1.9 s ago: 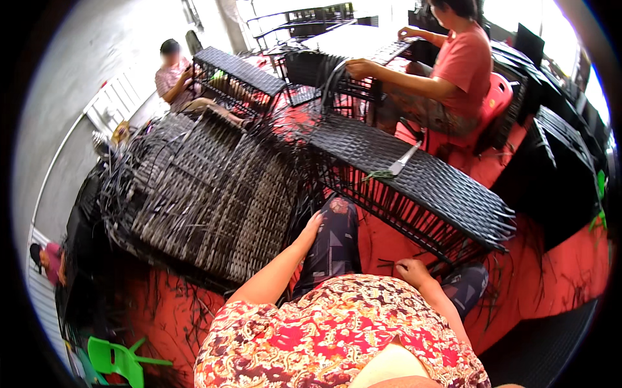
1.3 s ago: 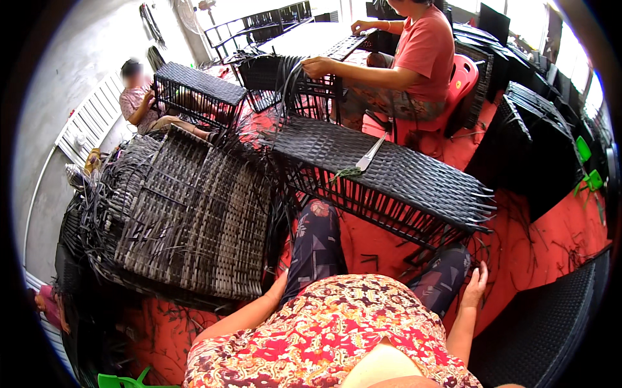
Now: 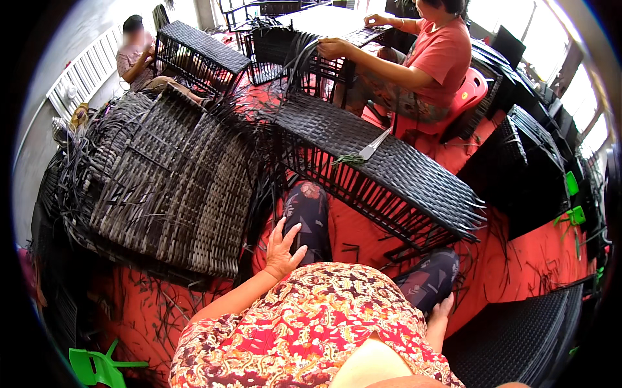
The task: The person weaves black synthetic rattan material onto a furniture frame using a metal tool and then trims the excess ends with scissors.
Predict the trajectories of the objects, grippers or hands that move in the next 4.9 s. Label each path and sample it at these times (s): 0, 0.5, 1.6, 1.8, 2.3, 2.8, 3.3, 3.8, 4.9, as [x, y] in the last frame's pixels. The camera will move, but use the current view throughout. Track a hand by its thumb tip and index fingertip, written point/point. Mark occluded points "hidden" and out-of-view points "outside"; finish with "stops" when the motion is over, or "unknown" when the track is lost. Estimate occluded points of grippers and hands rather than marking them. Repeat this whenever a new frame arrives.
right hand: [451, 287]/[445, 279] [465, 263]/[463, 262] [452, 284]/[449, 280] [443, 286]/[436, 285] [427, 284]/[418, 282] [436, 286]/[427, 283] [434, 284]/[422, 283] [441, 289]/[430, 286] [421, 251]/[423, 253]

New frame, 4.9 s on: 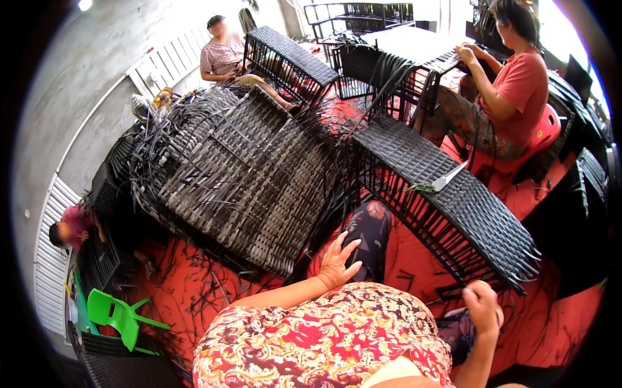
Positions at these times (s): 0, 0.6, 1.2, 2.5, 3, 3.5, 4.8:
right hand: [469, 293]/[470, 295] [417, 281]/[420, 281] [423, 274]/[425, 274] stops

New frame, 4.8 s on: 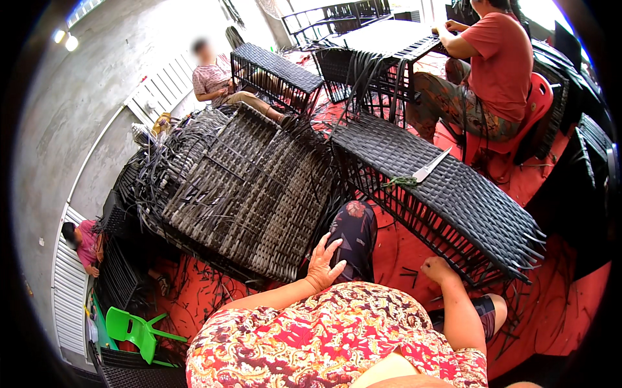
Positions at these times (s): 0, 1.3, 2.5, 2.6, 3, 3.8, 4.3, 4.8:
right hand: [422, 267]/[425, 266] [423, 267]/[425, 269] [427, 257]/[427, 253] [425, 258]/[426, 254] [425, 257]/[426, 254] [433, 266]/[434, 267] [496, 228]/[506, 214] [501, 226]/[513, 215]

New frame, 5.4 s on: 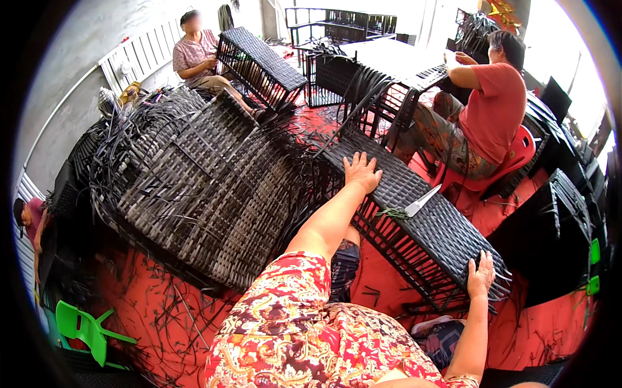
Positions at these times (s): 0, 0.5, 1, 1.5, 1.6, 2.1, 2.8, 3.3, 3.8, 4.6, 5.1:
right hand: [472, 262]/[484, 252] [470, 249]/[484, 238] [466, 246]/[480, 237] [466, 246]/[480, 236] [466, 246]/[480, 236] [469, 243]/[483, 233] [470, 242]/[484, 232] [469, 243]/[482, 233] [464, 242]/[477, 231] [470, 235]/[481, 224] [472, 232]/[482, 222]

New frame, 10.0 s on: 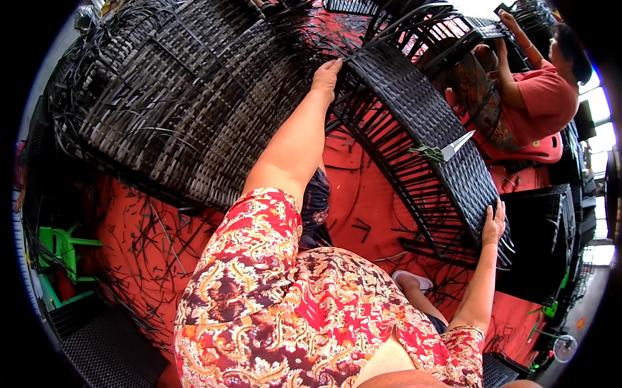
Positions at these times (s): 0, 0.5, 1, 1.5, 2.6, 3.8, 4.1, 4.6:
left hand: [341, 59]/[341, 60] [342, 58]/[342, 58] [341, 58]/[340, 58] [340, 58]/[340, 59] [433, 127]/[428, 122] [427, 114]/[421, 92] [431, 117]/[424, 96] [434, 119]/[426, 99]

